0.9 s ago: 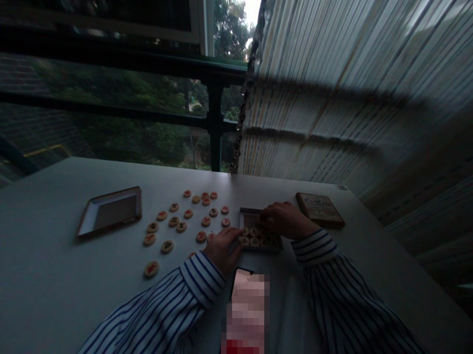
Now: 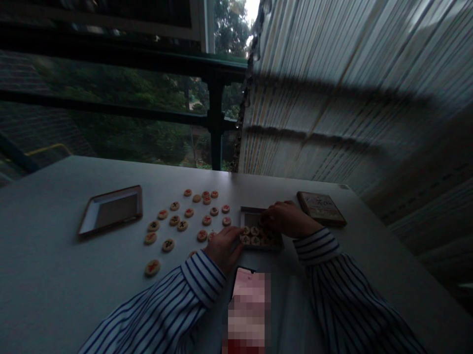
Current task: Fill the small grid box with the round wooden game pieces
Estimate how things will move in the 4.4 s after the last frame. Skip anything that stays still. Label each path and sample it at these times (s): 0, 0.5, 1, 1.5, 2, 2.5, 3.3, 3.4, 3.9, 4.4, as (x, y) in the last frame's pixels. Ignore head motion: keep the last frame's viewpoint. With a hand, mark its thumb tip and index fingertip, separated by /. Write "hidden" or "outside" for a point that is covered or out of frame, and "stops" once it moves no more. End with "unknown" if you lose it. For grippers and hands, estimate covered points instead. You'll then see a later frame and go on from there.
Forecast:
left hand: (241, 244)/(246, 231) (240, 244)/(246, 231) (241, 244)/(246, 232) (240, 244)/(245, 232) (241, 243)/(246, 231) (241, 244)/(246, 231) (244, 240)/(249, 231) (243, 238)/(247, 230) (233, 228)/(234, 220) (199, 219)/(199, 210)
right hand: (265, 222)/(265, 223) (266, 222)/(263, 223) (268, 223)/(262, 223) (269, 223)/(262, 224) (269, 219)/(269, 222) (272, 220)/(269, 222) (269, 214)/(266, 215) (267, 214)/(264, 215) (264, 206)/(256, 201) (256, 213)/(251, 212)

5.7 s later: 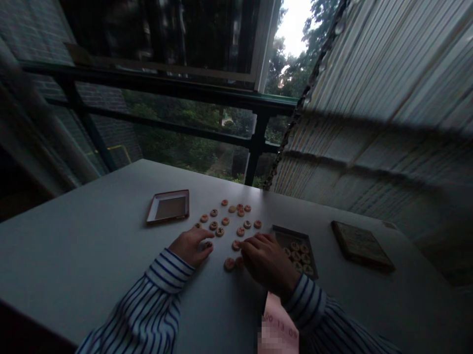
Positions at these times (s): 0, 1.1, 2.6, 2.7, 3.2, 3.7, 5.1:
round wooden game piece with dark character: hidden (212, 238) (263, 227) (266, 225) (272, 235) stops
left hand: (210, 246)/(214, 237) (214, 241)/(219, 232) (263, 231)/(270, 218) (266, 230)/(273, 218) (272, 240)/(273, 226) (276, 244)/(275, 230) (275, 237)/(270, 234)
right hand: (242, 255)/(239, 251) (244, 256)/(241, 252) (291, 225)/(285, 218) (292, 225)/(288, 220) (283, 236)/(282, 237) (280, 239)/(278, 239) (280, 241)/(275, 241)

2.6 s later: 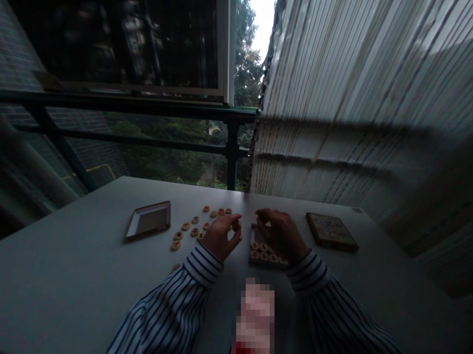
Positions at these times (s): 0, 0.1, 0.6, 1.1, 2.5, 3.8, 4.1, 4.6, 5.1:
round wooden game piece with dark character: (236, 226) (239, 224) (246, 233) (249, 236) (247, 234) (248, 235) (247, 233) (249, 234) (260, 227)
left hand: (238, 230)/(243, 217) (240, 229)/(245, 216) (247, 237)/(246, 224) (251, 240)/(248, 227) (248, 234)/(245, 232) (247, 232)/(245, 232) (245, 231)/(245, 229) (247, 233)/(246, 230) (252, 246)/(253, 238)
right hand: (261, 220)/(256, 215) (262, 220)/(259, 216) (256, 232)/(256, 233) (252, 235)/(252, 235) (252, 237)/(250, 237) (253, 234)/(248, 232) (250, 239)/(246, 232) (249, 240)/(246, 233) (260, 231)/(258, 226)

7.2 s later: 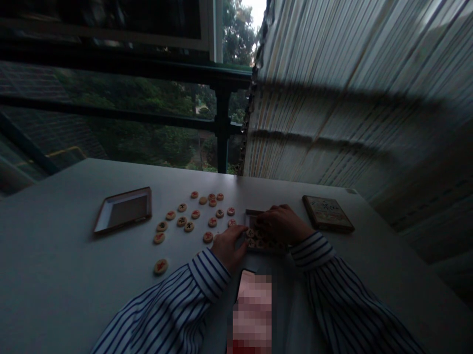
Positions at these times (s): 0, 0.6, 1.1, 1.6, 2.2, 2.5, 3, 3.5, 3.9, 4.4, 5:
right hand: (260, 225)/(259, 225) (261, 225)/(260, 227) (263, 226)/(260, 226) (263, 227)/(260, 228) (263, 229)/(259, 229) (265, 229)/(260, 229) (266, 219)/(260, 219) stops

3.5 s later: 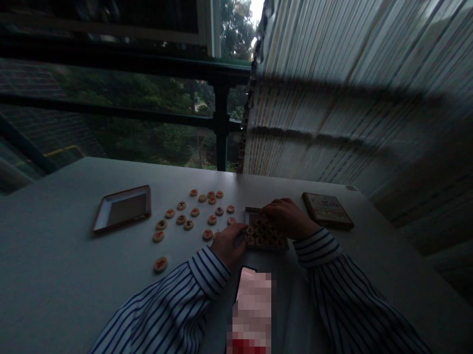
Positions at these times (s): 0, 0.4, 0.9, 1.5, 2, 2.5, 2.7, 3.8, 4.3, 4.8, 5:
left hand: (247, 239)/(251, 228) (246, 239)/(251, 228) (247, 237)/(251, 227) (250, 237)/(256, 229) (236, 223)/(238, 215) (214, 209)/(212, 202) (216, 211)/(214, 204) (214, 187)/(209, 177) (222, 201)/(225, 193) (221, 211)/(221, 207) (221, 212)/(218, 212)
right hand: (267, 216)/(260, 216) (267, 217)/(259, 217) (268, 217)/(263, 218) (266, 217)/(261, 215) (265, 212)/(258, 206) (264, 212)/(257, 204) (264, 212)/(257, 204) (269, 206)/(261, 200) (263, 199)/(255, 194) (265, 201)/(258, 197) (267, 201)/(258, 195)

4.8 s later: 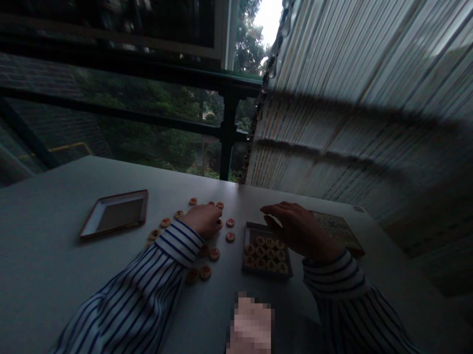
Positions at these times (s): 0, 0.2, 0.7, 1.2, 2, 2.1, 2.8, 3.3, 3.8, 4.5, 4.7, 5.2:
round wooden game piece with dark character: (220, 224) (219, 224) (220, 224) (220, 223) (229, 220) (231, 219) (242, 220) (248, 222) (250, 222) (251, 221) (251, 219) (253, 217)
left hand: (220, 224)/(221, 219) (220, 224)/(217, 225) (220, 224)/(216, 226) (220, 224)/(216, 226) (233, 223)/(229, 221) (235, 223)/(230, 220) (242, 226)/(242, 221) (249, 227)/(251, 221) (250, 225)/(253, 224) (252, 223)/(257, 222) (253, 220)/(258, 219) (253, 213)/(256, 209)
right hand: (269, 219)/(261, 213) (271, 218)/(262, 211) (271, 219)/(262, 211) (270, 220)/(262, 213) (269, 221)/(261, 214) (268, 222)/(260, 215) (269, 222)/(261, 215) (269, 222)/(262, 216) (268, 223)/(261, 216) (268, 224)/(261, 217) (267, 224)/(261, 218) (262, 225)/(257, 217)

